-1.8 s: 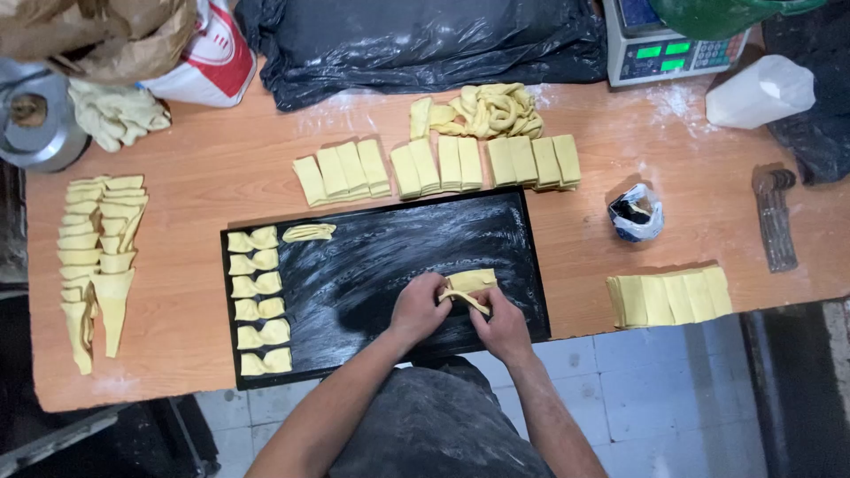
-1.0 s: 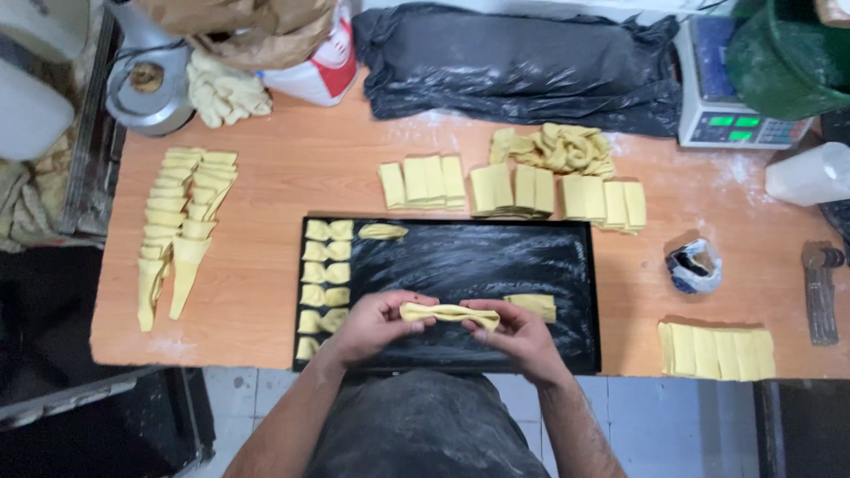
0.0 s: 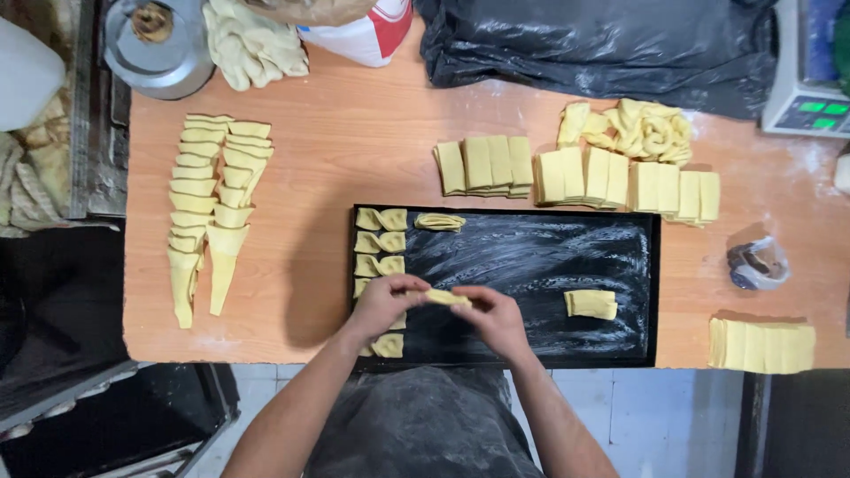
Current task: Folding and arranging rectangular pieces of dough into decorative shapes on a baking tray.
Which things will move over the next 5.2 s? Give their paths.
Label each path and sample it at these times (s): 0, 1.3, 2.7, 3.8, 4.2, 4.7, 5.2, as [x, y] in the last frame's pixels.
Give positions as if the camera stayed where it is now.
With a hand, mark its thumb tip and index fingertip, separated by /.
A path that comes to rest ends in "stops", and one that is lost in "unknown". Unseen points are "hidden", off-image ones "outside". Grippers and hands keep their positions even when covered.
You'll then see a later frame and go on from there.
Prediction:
yellow dough piece: [446, 297] [428, 247] stops
yellow dough piece: [591, 303] [593, 292] [496, 290] [432, 269] stops
yellow dough piece: hidden hidden [592, 302] [592, 302] [592, 302] [594, 294] [559, 320]
left hand: [428, 298]/[430, 288] [413, 352]/[415, 334] [486, 323]/[483, 308] [417, 275]/[412, 267] [413, 287]/[412, 257] [526, 368]/[527, 343] [543, 333]/[531, 305]
right hand: [455, 308]/[455, 293] [594, 311]/[608, 319] [539, 330]/[533, 306] [449, 276]/[449, 265] [480, 289]/[483, 256] [599, 307]/[622, 296] [580, 331]/[574, 316]

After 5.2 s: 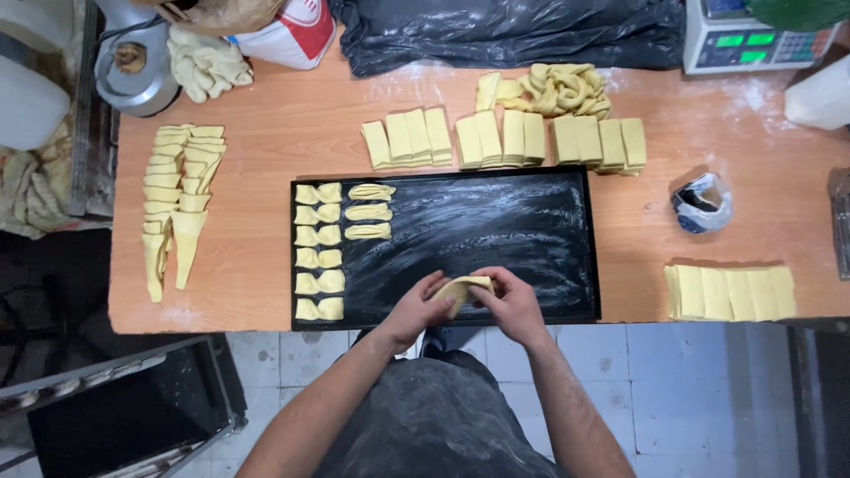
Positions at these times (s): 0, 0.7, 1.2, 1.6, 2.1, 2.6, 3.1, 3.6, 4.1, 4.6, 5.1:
yellow dough piece: [464, 284] [369, 318] [320, 358] [292, 308] [307, 351] [331, 280] [343, 280] [341, 265] stops
yellow dough piece: hidden hidden hidden hidden hidden hidden [375, 165] [348, 229] [318, 305] [287, 370] [298, 328]
left hand: [448, 295]/[443, 274] [349, 319]/[360, 307] [251, 367]/[274, 350] [266, 333]/[282, 305] [295, 359]/[311, 332] [327, 288]/[322, 279] [333, 293]/[330, 279] [315, 339]/[320, 332] [305, 310]/[320, 303] [248, 380]/[272, 357] [253, 336]/[267, 327]
right hand: [475, 288]/[473, 277] [420, 328]/[405, 317] [367, 361]/[360, 346] [307, 329]/[317, 302] [312, 361]/[319, 340] [343, 284]/[343, 270] [360, 287]/[359, 265] [351, 149]/[351, 134] [317, 302]/[317, 288] [306, 394]/[306, 353] [335, 337]/[339, 322]

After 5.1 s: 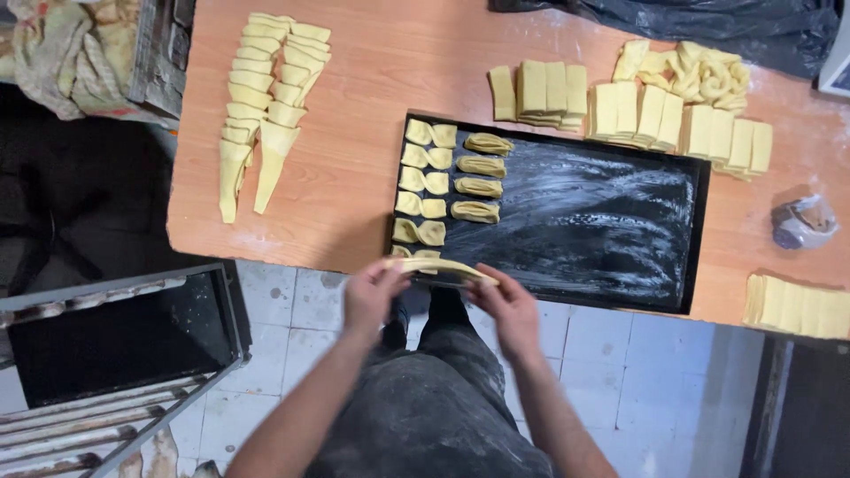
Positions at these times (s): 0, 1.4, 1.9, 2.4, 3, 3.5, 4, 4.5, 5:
yellow dough piece: [440, 266] [470, 225] [469, 222] [467, 228] [477, 229] stops
left hand: [398, 265]/[405, 257] [408, 197]/[409, 196] [401, 194]/[402, 198] [390, 236]/[386, 235] [345, 335]/[343, 330] [358, 328]/[358, 322] [373, 323]/[373, 316] [346, 365]/[338, 369] [373, 248]/[366, 224]
right hand: [485, 282]/[480, 266] [484, 235]/[487, 219] [494, 241]/[517, 210] [464, 232]/[470, 227] [411, 211]/[415, 213] [418, 225]/[423, 223] [428, 273]/[418, 271] [395, 304]/[386, 300] [473, 322]/[484, 323]

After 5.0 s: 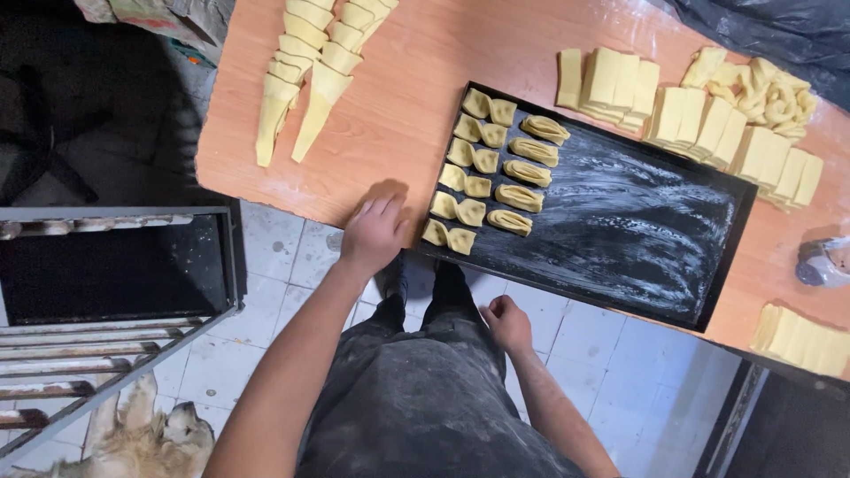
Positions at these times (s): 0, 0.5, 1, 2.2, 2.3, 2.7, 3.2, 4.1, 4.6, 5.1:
yellow dough piece: [568, 77] [568, 77] [568, 77] [581, 97] [580, 134] [475, 246] [449, 296] [514, 315] [538, 292] [500, 286]
left hand: [405, 221]/[401, 194] [338, 327]/[327, 318] [364, 315]/[346, 324] [435, 238]/[424, 198] [439, 241]/[425, 204] [352, 222]/[415, 210] [428, 304]/[436, 291] [460, 300]/[468, 294] [523, 319]/[526, 316] [481, 289]/[481, 276]
right hand: [484, 310]/[494, 313] [497, 344]/[495, 338] [497, 327]/[502, 319] [585, 94]/[595, 78] [579, 139]/[577, 112] [481, 244]/[475, 232] [465, 305]/[456, 288] [583, 324]/[561, 309] [548, 304]/[543, 281] [514, 301]/[509, 289]

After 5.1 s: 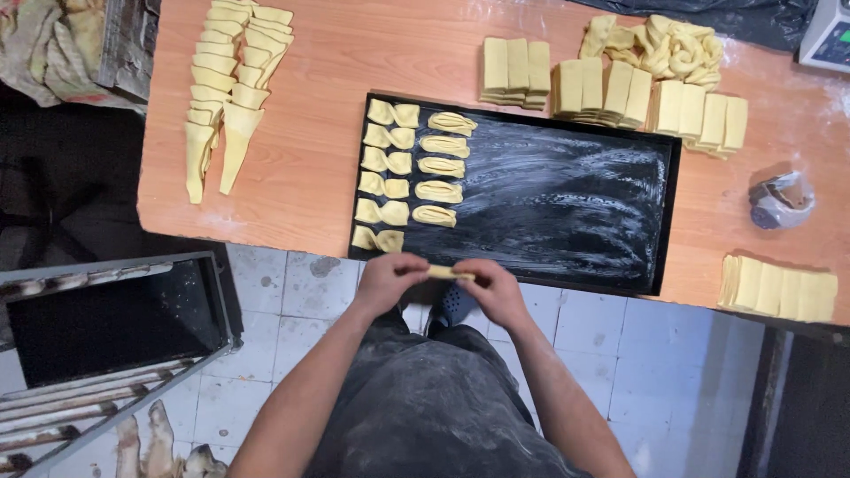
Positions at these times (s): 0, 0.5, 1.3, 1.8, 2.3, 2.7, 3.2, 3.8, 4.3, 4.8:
yellow dough piece: [434, 215] [434, 215] [441, 214] [444, 221] [444, 220] [443, 220] [450, 235] stops
yellow dough piece: [448, 272] [438, 246] stops
yellow dough piece: hidden hidden hidden hidden hidden [503, 60] [503, 60] [503, 60] [500, 56] [477, 100]
left hand: [424, 277]/[425, 265] [420, 246]/[417, 236] [426, 226]/[427, 204] [425, 222]/[427, 215] [422, 214]/[423, 213] [428, 213]/[422, 213] [435, 198]/[435, 176] [448, 170]/[440, 155] [433, 193]/[421, 158] [443, 154]/[423, 97]
right hand: [460, 283]/[455, 273] [454, 254]/[456, 243] [457, 224]/[462, 206] [458, 227]/[460, 211] [462, 229]/[459, 217] [461, 223]/[460, 212] [459, 195]/[464, 177] [486, 186]/[487, 168] [503, 78]/[504, 55] [490, 87]/[492, 92]

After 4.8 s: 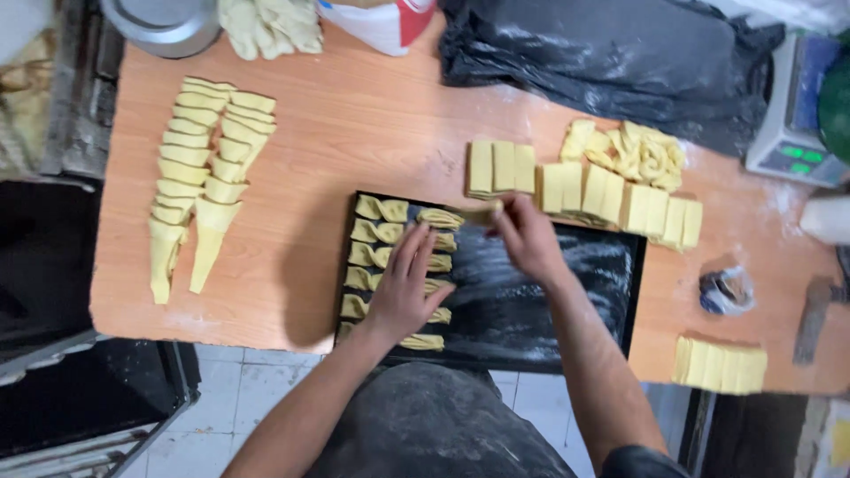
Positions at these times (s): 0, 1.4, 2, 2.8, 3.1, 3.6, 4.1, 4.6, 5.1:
yellow dough piece: [478, 210] [502, 209] [497, 215] [492, 226] stops
yellow dough piece: [481, 167] [481, 167] [481, 167] [507, 186] [505, 260] [501, 245] [507, 239] stops
left hand: [451, 284]/[433, 232] [508, 210]/[494, 197] [478, 233]/[492, 211] [485, 228]/[469, 190] [519, 259]/[514, 256] [500, 238]/[493, 233] [491, 242]/[485, 233] [473, 269]/[488, 247] [469, 288]/[480, 268]
right hand: [494, 209]/[493, 205] [524, 210]/[529, 204] [525, 245]/[516, 221] [512, 177]/[513, 169] [524, 251]/[525, 238] [517, 253]/[518, 246] [521, 251]/[526, 240] [516, 280]/[511, 252] [482, 176]/[487, 163]

